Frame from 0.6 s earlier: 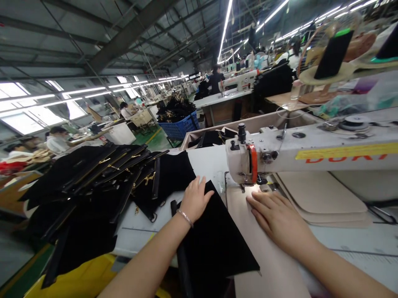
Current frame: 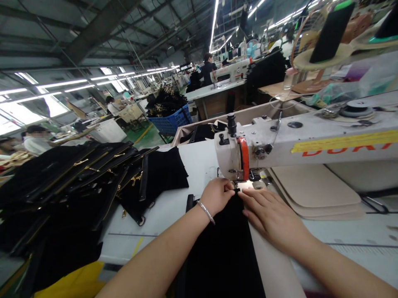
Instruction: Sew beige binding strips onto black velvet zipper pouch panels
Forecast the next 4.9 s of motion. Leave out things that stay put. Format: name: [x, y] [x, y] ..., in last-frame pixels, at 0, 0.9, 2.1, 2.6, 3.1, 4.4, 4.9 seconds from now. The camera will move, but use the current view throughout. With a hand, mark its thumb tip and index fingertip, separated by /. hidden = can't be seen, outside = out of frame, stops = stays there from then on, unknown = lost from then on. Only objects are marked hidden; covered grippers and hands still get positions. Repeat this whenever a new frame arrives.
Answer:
beige rounded panel: [269, 261] [270, 260] [268, 246] [259, 225] [258, 219] [254, 203] [249, 190]
black velvet zipper panel: [223, 252] [225, 245] [221, 246] [218, 222] [216, 212] [214, 199] [211, 184]
black velvet zipper panel: [163, 172] [163, 172] [163, 172] [163, 172] [161, 172] [156, 182] [156, 182]
left hand: [233, 192]/[234, 192] [234, 203]/[240, 196] [249, 256]/[252, 222] [238, 222]/[245, 204] [182, 180]/[192, 176] [243, 254]/[251, 251] [237, 224]/[244, 223]

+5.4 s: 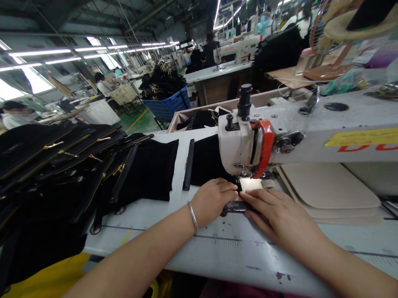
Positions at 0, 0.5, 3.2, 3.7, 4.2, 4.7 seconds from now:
black velvet zipper panel: [208, 162] [206, 153] hidden hidden hidden hidden
beige rounded panel: [326, 185] [326, 185] [259, 255] [253, 249] [246, 244] [257, 252]
black velvet zipper panel: [147, 171] [147, 171] [147, 171] [147, 171] [146, 172] [202, 228]
left hand: [233, 198]/[240, 198] [232, 184]/[238, 184] [245, 223]/[249, 204] [242, 210]/[248, 195] [149, 200]/[167, 178] [205, 223]/[210, 207]
right hand: [250, 213]/[242, 197] [248, 205]/[241, 187] unknown

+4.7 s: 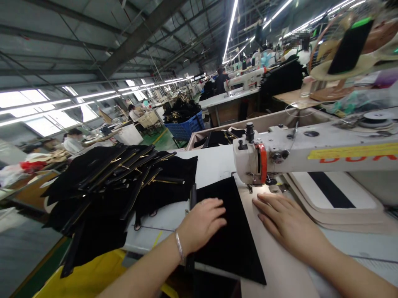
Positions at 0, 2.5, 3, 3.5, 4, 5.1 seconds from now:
beige rounded panel: [274, 252] [283, 243] [280, 242] [272, 216] [267, 199] [262, 191]
black velvet zipper panel: [223, 228] [238, 237] [236, 234] [231, 208] [228, 190] [223, 166]
left hand: [226, 221]/[229, 210] outside/[267, 297] [264, 255]/[270, 231] [263, 262]/[269, 246] [255, 236]/[262, 235] [248, 193]/[252, 194]

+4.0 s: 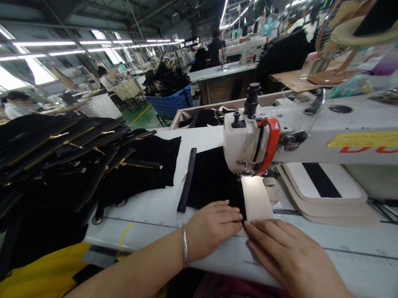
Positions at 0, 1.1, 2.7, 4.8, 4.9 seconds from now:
beige rounded panel: [255, 190] [250, 180] hidden hidden hidden
black velvet zipper panel: [211, 182] [208, 151] hidden hidden hidden
beige panel with black-striped face: [321, 180] [321, 180] [320, 177] hidden [245, 237]
left hand: [237, 231]/[245, 229] [233, 182]/[238, 182] [222, 170]/[227, 162] [185, 176]/[195, 168] [162, 171]/[171, 160]
right hand: [257, 246]/[247, 229] [246, 199]/[241, 185] [327, 197]/[308, 176] unknown

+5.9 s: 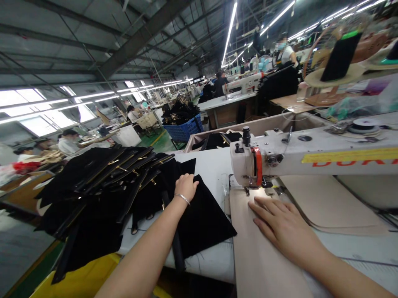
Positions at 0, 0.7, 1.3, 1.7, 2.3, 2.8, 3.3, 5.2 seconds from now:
beige panel with black-striped face: [264, 252] [285, 265] [282, 263] [283, 269] [284, 269] [283, 266] [281, 262] [267, 218]
black velvet zipper panel: [200, 222] [237, 253] [236, 252] [237, 253] [237, 254] [237, 254] [234, 252] [226, 214]
left hand: [200, 182]/[199, 177] [244, 201]/[247, 199] [244, 196]/[246, 195] [244, 198]/[246, 192] [244, 198]/[245, 195] [242, 196]/[244, 194] [243, 201]/[250, 201] [259, 265]/[264, 248]

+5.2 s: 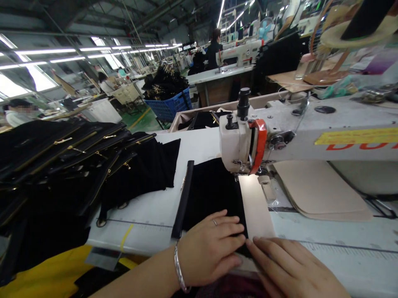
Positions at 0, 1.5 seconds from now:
beige panel with black-striped face: [255, 207] [248, 181]
black velvet zipper panel: [210, 203] [206, 155]
left hand: [243, 258]/[248, 239] [231, 186]/[237, 188]

